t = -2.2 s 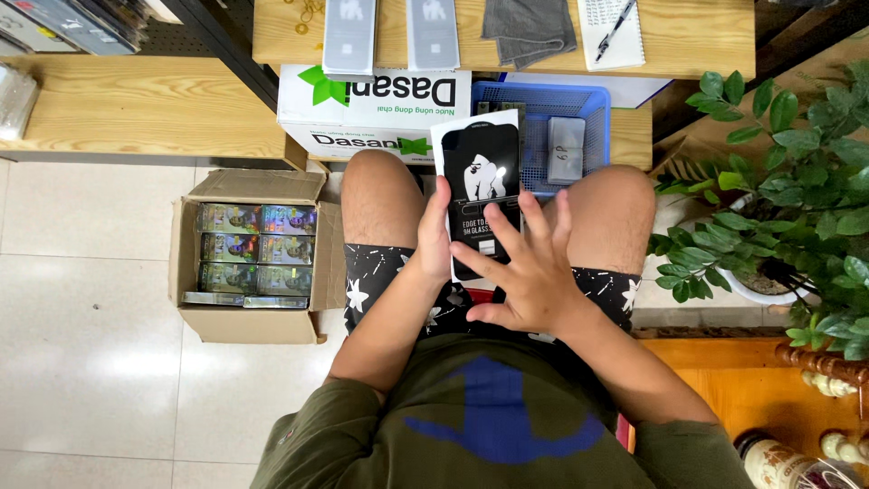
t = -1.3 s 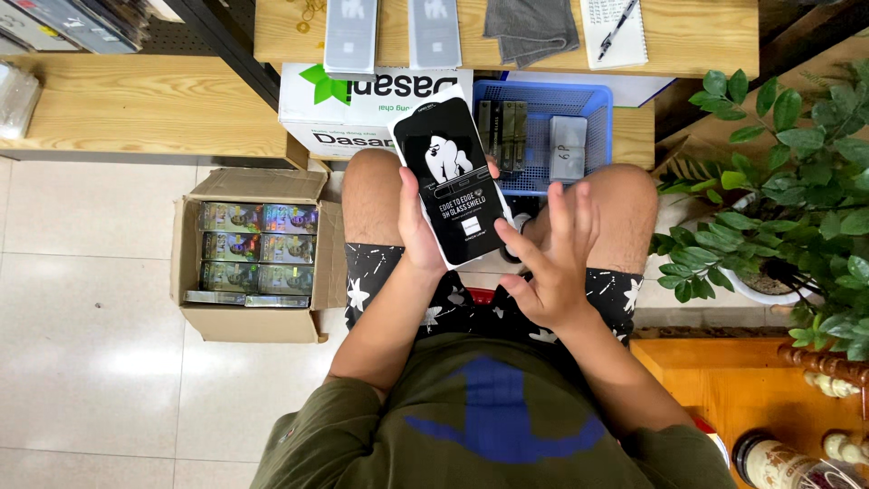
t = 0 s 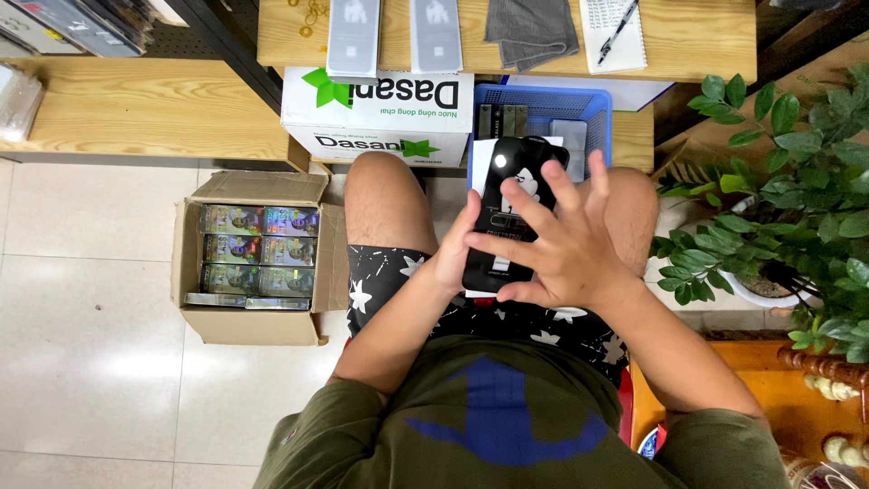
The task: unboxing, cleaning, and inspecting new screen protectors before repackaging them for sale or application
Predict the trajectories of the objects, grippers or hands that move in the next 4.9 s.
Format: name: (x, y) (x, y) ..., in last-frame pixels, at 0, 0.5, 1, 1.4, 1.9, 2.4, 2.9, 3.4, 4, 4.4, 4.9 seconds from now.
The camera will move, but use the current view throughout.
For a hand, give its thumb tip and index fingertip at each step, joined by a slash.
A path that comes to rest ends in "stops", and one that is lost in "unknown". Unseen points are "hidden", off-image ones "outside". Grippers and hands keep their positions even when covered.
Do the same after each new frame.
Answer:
black glass screen protector with gorilla print: (513, 215) (525, 229) (517, 227) (509, 224) (502, 213) (504, 203) (504, 207) (492, 195) (464, 178) stops
white paper sleeve: (500, 215) (513, 230) (506, 227) (503, 221) (497, 213) (495, 204) (495, 204) (491, 192) (467, 180) stops
left hand: (474, 191)/(537, 184) (484, 218)/(543, 210) (474, 215)/(532, 202) (467, 208)/(530, 217) (460, 195)/(534, 199) (474, 183)/(524, 189) (474, 170)/(530, 188) (452, 163)/(516, 171) (422, 156)/(493, 156) (419, 165)/(492, 161) (418, 153)/(496, 154)
right hand: (499, 300)/(467, 235) (519, 262)/(502, 175) (505, 242)/(518, 152) (542, 230)/(571, 139) (531, 236)/(554, 152) (523, 242)/(536, 169) (484, 273)/(480, 196) (470, 330)/(451, 267) (511, 305)/(504, 243) (467, 303)/(461, 247) (520, 298)/(517, 236)

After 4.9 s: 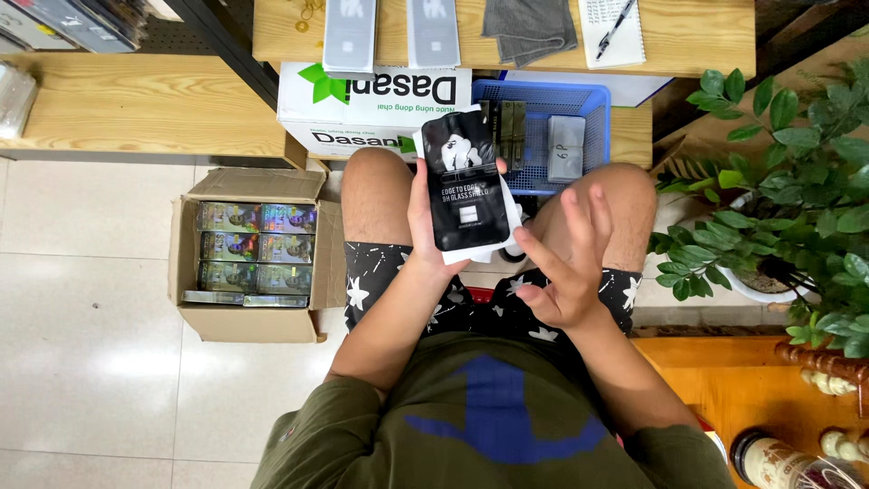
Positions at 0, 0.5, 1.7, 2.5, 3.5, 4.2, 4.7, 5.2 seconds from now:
black glass screen protector with gorilla print: (464, 181) (495, 208) (522, 216) (541, 198) hidden (512, 193) (483, 181) (496, 179)
white paper sleeve: (464, 183) (494, 202) (516, 215) (532, 189) (527, 184) (499, 199) (482, 190) (486, 179)
left hand: (415, 151)/(493, 151) (466, 168)/(524, 184) (497, 213)/(543, 210) (518, 226)/(547, 178) (534, 212)/(544, 159) (517, 180)/(528, 190) (452, 154)/(518, 164) (464, 184)/(511, 154)
right hand: (518, 296)/(515, 234) (536, 301)/(528, 231) (568, 239)/(584, 150) (539, 253)/(543, 173) (534, 217)/(530, 172) (491, 255)/(487, 214) (479, 293)/(475, 258) (487, 229)/(535, 165)

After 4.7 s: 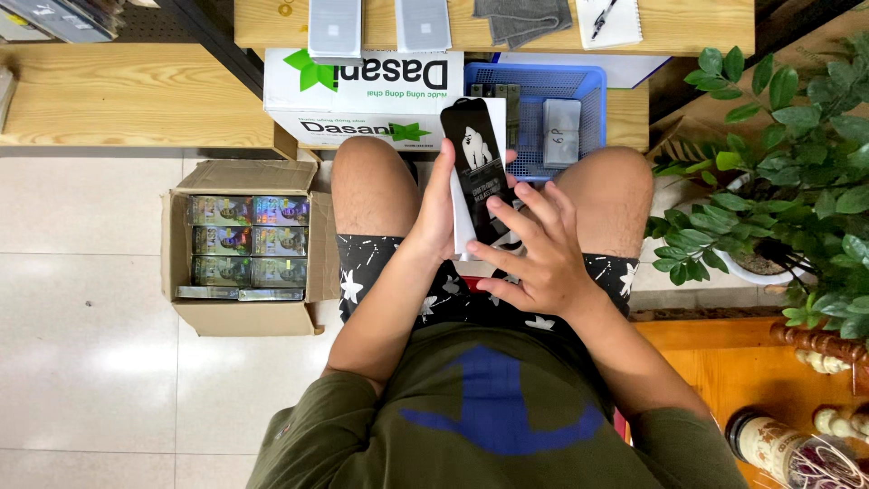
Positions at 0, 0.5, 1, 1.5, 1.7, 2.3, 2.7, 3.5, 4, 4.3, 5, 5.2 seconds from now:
black glass screen protector with gorilla print: (477, 170) (490, 168) (595, 136) (582, 167) (581, 169) (583, 160) (581, 164) (575, 166) (578, 150) (576, 141) (508, 160) (503, 158)
white paper sleeve: (475, 179) (479, 168) (469, 156) (477, 163) (476, 162) (478, 162) (479, 162) (481, 165) (479, 163) (479, 163) (466, 149) (473, 142)
left hand: (443, 143)/(512, 151) (457, 173)/(504, 142) (470, 145)/(479, 166) (480, 154)/(476, 168) (480, 154)/(477, 164) (482, 159)/(480, 165) (484, 160)/(481, 164) (484, 162)/(482, 167) (484, 162)/(482, 164) (485, 160)/(482, 164) (474, 161)/(475, 175) (464, 169)/(494, 173)
right hand: (474, 286)/(470, 250) (481, 220)/(529, 153) (629, 182)/(588, 127) (632, 197)/(551, 165) (627, 198)/(561, 167) (628, 191)/(559, 161) (627, 197)/(559, 167) (618, 198)/(564, 160) (625, 179)/(554, 150) (622, 170)/(551, 142) (493, 211)/(538, 153) (482, 207)/(528, 151)

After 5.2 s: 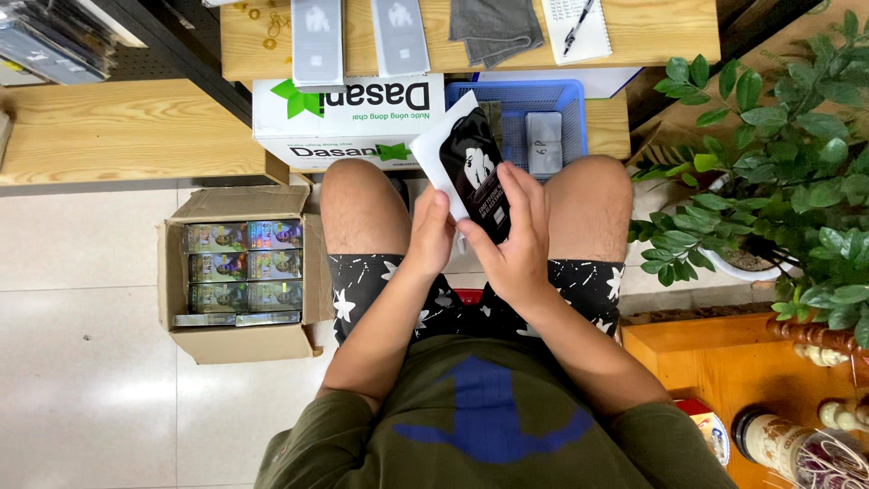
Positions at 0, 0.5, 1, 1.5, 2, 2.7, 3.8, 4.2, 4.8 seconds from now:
black glass screen protector with gorilla print: (479, 174) (441, 184) (442, 187) (441, 184) (469, 203) (456, 196) (480, 195) (489, 202) (474, 192)
white paper sleeve: (451, 160) (439, 177) (445, 179) (439, 176) (470, 195) (453, 185) (478, 191) (489, 199) (473, 188)
small white cleaning wipe: hidden hidden (489, 228) (534, 190) (529, 227) (515, 190) (472, 228) (479, 222) (475, 215)
left hand: (443, 187)/(473, 188) (395, 170)/(469, 154) (394, 161)/(474, 161) (405, 155)/(471, 163) (437, 188)/(500, 193) (416, 181)/(490, 176) (450, 168)/(509, 181) (457, 172)/(513, 185) (436, 166)/(484, 179)
right hand: (462, 221)/(502, 166) (510, 215)/(519, 171) (491, 225)/(489, 214) (551, 196)/(558, 190) (527, 215)/(522, 204) (510, 201)/(512, 194) (473, 266)/(477, 228) (465, 257)/(471, 196) (459, 290)/(455, 217)

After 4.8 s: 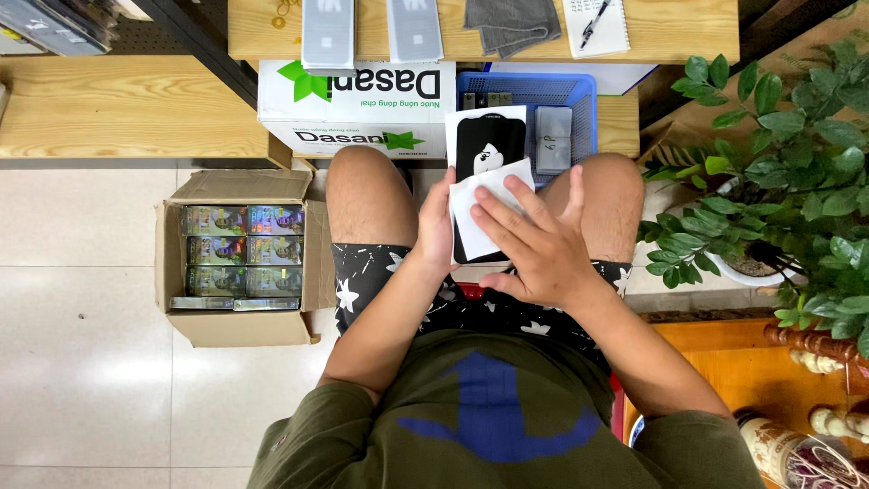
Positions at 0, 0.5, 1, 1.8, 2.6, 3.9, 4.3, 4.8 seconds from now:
black glass screen protector with gorilla print: (489, 185) (506, 222) (494, 189) (489, 187) (481, 184) (472, 183) (452, 168) (475, 175)
white paper sleeve: (487, 181) (503, 210) (491, 184) (487, 180) (481, 177) (469, 176) (448, 161) (472, 168)
small white cleaning wipe: (490, 208) (516, 174) (480, 225) (478, 226) (485, 210) (481, 180) (476, 223) (487, 202)
left hand: (451, 156)/(499, 171) (483, 193)/(523, 175) (443, 174)/(515, 174) (458, 172)/(508, 170) (445, 166)/(498, 161) (428, 162)/(484, 153) (413, 145)/(482, 140) (438, 153)/(501, 149)
right hand: (471, 284)/(469, 209) (477, 257)/(492, 161) (455, 308)/(454, 228) (464, 298)/(454, 227) (455, 284)/(460, 209) (449, 246)/(465, 171) (450, 286)/(460, 223) (464, 257)/(474, 194)

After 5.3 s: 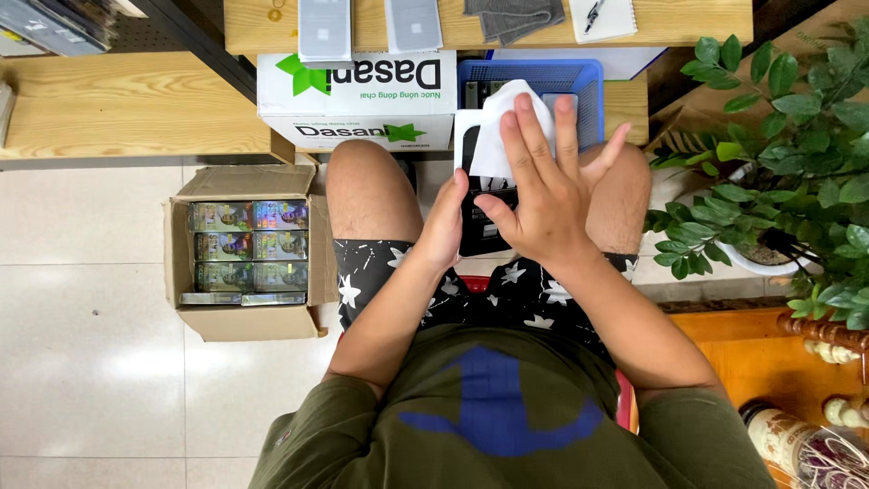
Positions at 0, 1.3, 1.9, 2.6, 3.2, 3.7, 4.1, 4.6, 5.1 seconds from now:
black glass screen protector with gorilla print: (492, 190) (443, 159) (483, 183) (487, 192) (484, 189) (469, 171) (477, 169) (481, 173) (459, 159)
white paper sleeve: (486, 179) (438, 150) (479, 177) (482, 180) (486, 178) (468, 167) (475, 167) (478, 169) (455, 155)
small white cleaning wipe: (512, 130) (479, 210) (506, 149) (519, 141) (476, 180) (457, 229) (475, 203) (485, 158) (480, 219)
left hand: (462, 160)/(497, 159) (398, 136)/(468, 124) (455, 161)/(492, 148) (469, 161)/(497, 148) (429, 150)/(498, 149) (431, 137)/(505, 152) (441, 150)/(503, 156) (443, 155)/(493, 141) (420, 134)/(491, 130)
right hand: (471, 201)/(502, 114) (457, 272)/(475, 214) (473, 216)/(506, 137) (474, 214)/(506, 128) (448, 257)/(452, 181) (446, 306)/(436, 247) (467, 264)/(456, 194) (468, 243)/(463, 154) (473, 292)/(465, 235)

